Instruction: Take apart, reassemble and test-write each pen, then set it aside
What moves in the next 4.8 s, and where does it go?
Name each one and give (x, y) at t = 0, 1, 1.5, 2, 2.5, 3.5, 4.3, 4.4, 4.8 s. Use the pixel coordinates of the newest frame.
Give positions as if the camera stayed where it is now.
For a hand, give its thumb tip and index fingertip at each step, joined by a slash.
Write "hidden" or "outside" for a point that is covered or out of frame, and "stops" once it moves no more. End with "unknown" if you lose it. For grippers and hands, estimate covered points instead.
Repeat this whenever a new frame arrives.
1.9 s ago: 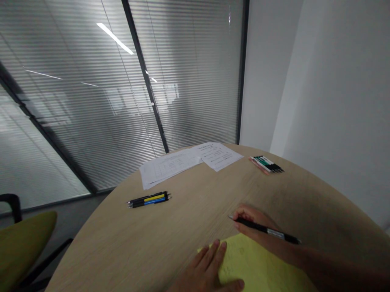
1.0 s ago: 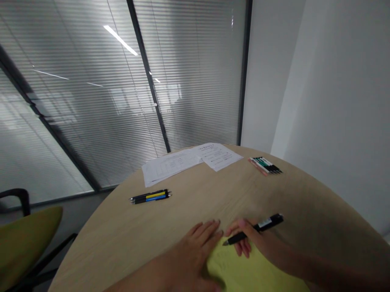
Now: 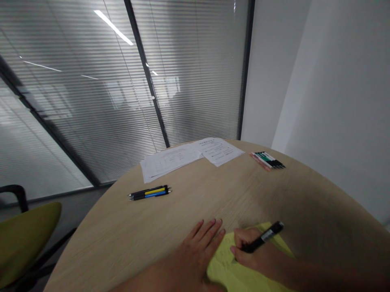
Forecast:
black pen barrel: (261, 239) (263, 219) (223, 192) (212, 192) (214, 192) stops
small metal pen tip cone: (235, 259) (233, 204) (233, 193) (233, 185) hidden hidden hidden hidden hidden
left hand: outside/(226, 234) outside/(224, 227) (221, 200)/(219, 198) (207, 196)/(208, 192) (206, 191)/(203, 202) (205, 191)/(206, 195) stops
right hand: (234, 250)/(244, 251) (237, 212)/(233, 207) (234, 186)/(228, 186) (232, 179)/(233, 191) (231, 187)/(235, 192) (233, 182)/(235, 192) (232, 184)/(236, 193) (231, 187)/(233, 189) (233, 182)/(236, 193)

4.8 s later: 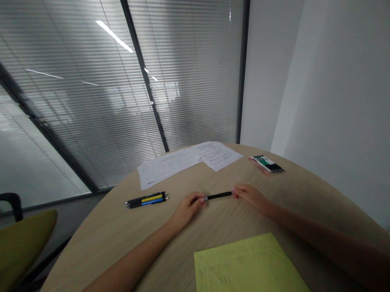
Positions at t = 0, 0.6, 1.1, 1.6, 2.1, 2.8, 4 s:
black pen barrel: (214, 196) (212, 194) (208, 190) (206, 191) (208, 193) (204, 192) (209, 200)
small metal pen tip cone: hidden (234, 188) (237, 184) (239, 178) stops
thin ink refill: hidden (230, 189) (224, 184) (223, 186) (225, 190) (229, 191) (213, 195)
left hand: (204, 199)/(205, 201) (202, 195)/(202, 202) (197, 191)/(199, 199) (196, 191)/(197, 199) (197, 193)/(198, 199) (193, 190)/(195, 196) (197, 192)/(202, 196)
right hand: (232, 188)/(236, 199) (231, 192)/(233, 189) (236, 187)/(235, 184) (242, 180)/(237, 180) (234, 184)/(228, 183) (239, 191)/(236, 194) (221, 195)/(219, 198)

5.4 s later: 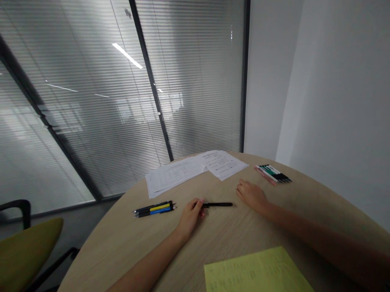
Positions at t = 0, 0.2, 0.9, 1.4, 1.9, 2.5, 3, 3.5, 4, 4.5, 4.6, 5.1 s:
black pen barrel: (215, 204) (215, 205) (221, 213) (216, 205) (216, 204) (205, 194) (204, 193) (201, 194) (203, 191) (208, 187) (208, 186) (205, 181)
thin ink refill: hidden hidden (243, 192) (234, 189) (232, 191) stops
short black pen sleeve: hidden hidden hidden hidden hidden (231, 188) (223, 192) stops
left hand: (203, 199)/(205, 209) (204, 199)/(205, 209) (208, 203)/(207, 214) (204, 199)/(203, 210) (204, 198)/(203, 209) (193, 194)/(194, 203) (191, 194)/(193, 203) (194, 190)/(194, 195) (200, 185)/(202, 188) (207, 180)/(209, 182) (207, 179)/(208, 181) (201, 172)/(202, 175)
right hand: (238, 189)/(239, 192) (237, 189)/(238, 191) (229, 212)/(230, 216) (240, 191)/(240, 194) (230, 196)/(229, 201) (235, 187)/(231, 187) (225, 191)/(217, 185) (226, 191)/(218, 180) (231, 194)/(222, 185) (237, 202)/(227, 192) (237, 201)/(227, 193) (235, 202)/(227, 197)

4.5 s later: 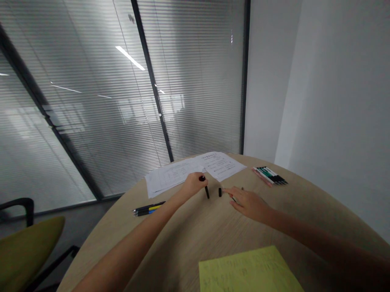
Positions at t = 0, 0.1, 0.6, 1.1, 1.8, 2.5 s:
black pen barrel: (205, 187) (205, 187) (202, 182) (200, 224) (200, 226) (208, 235)
small white pen plunger: hidden hidden (209, 196) (209, 197) (222, 211) (235, 238)
left hand: (205, 181)/(206, 183) (205, 180)/(206, 182) (199, 173)/(200, 176) (185, 215)/(186, 221) (184, 221)/(187, 223) (191, 229)/(193, 233)
right hand: (233, 202)/(224, 193) (234, 202)/(224, 194) (231, 203)/(224, 197) (211, 200)/(213, 201) (227, 216)/(220, 216) (241, 243)/(236, 244)

